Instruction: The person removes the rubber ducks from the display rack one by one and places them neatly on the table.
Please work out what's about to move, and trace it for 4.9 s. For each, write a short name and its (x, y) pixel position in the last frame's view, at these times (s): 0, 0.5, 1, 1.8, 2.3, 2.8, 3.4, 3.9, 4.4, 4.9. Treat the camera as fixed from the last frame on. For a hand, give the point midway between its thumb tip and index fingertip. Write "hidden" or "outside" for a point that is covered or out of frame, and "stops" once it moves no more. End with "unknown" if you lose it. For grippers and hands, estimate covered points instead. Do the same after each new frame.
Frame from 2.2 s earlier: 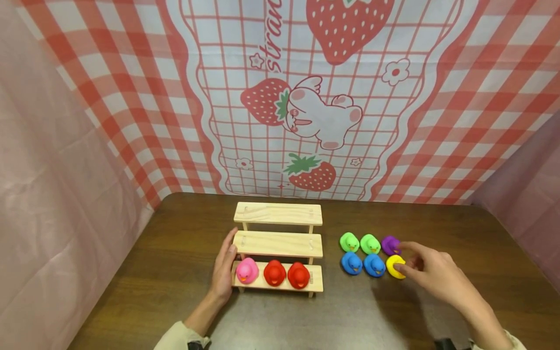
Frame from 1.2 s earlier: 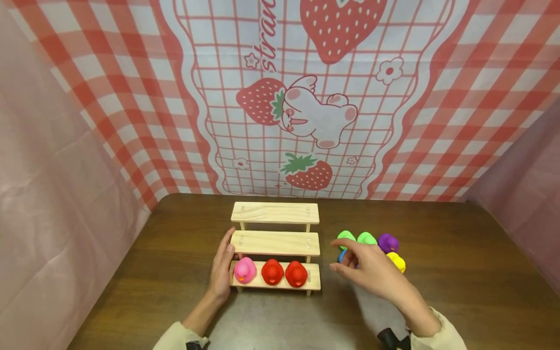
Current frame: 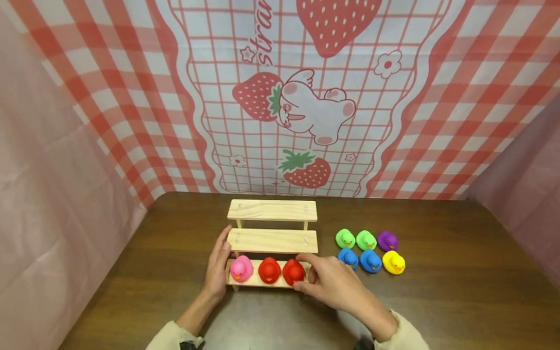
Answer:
red rubber duck: (293, 272) (294, 272) (295, 272) (303, 267) (314, 261) (329, 259) (341, 262) (349, 271) (351, 279) (350, 283)
right hand: (299, 271) (297, 275) (297, 273) (304, 271) (316, 267) (331, 264) (343, 267) (350, 276) (351, 282) (351, 286)

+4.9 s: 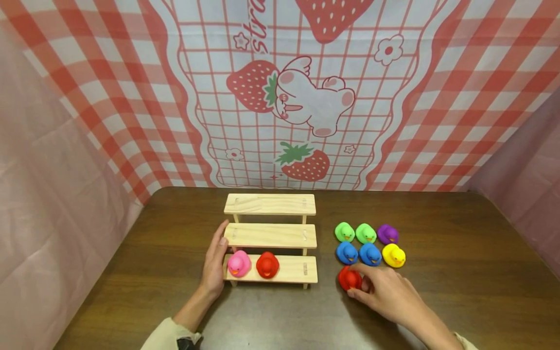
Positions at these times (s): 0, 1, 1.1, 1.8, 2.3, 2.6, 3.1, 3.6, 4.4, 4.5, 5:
right hand: (351, 281) (352, 279) (353, 277) (339, 266) (316, 261) (302, 258) (281, 256) (271, 261) (268, 268) stops

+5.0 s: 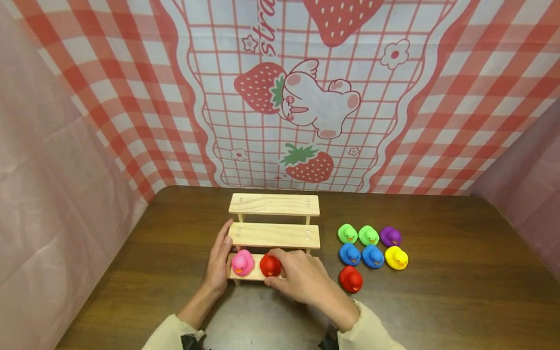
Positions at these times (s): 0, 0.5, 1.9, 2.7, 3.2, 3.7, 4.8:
red rubber duck: (270, 265) (271, 266) (320, 250) (347, 251) (364, 254) (374, 258) (381, 277)
right hand: (271, 268) (273, 267) (321, 255) (350, 255) (365, 256) (376, 260) (381, 280)

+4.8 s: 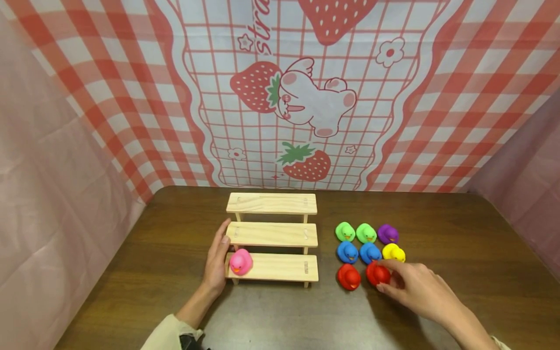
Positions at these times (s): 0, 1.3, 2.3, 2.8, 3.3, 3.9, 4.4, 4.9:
right hand: (379, 277) (385, 274) (324, 253) (284, 255) (257, 257) (244, 261) stops

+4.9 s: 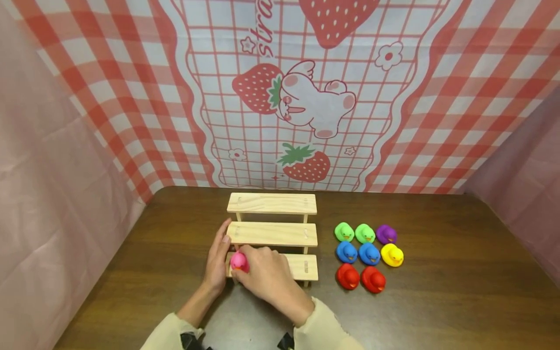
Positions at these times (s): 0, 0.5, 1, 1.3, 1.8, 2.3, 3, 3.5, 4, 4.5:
pink rubber duck: (240, 262) (241, 262) (248, 264) (260, 263) (288, 257) (320, 251) (350, 250) (372, 251) (392, 256) (401, 267)
right hand: (243, 262) (244, 264) (251, 267) (263, 269) (290, 261) (320, 254) (352, 253) (374, 251) (392, 259) (402, 270)

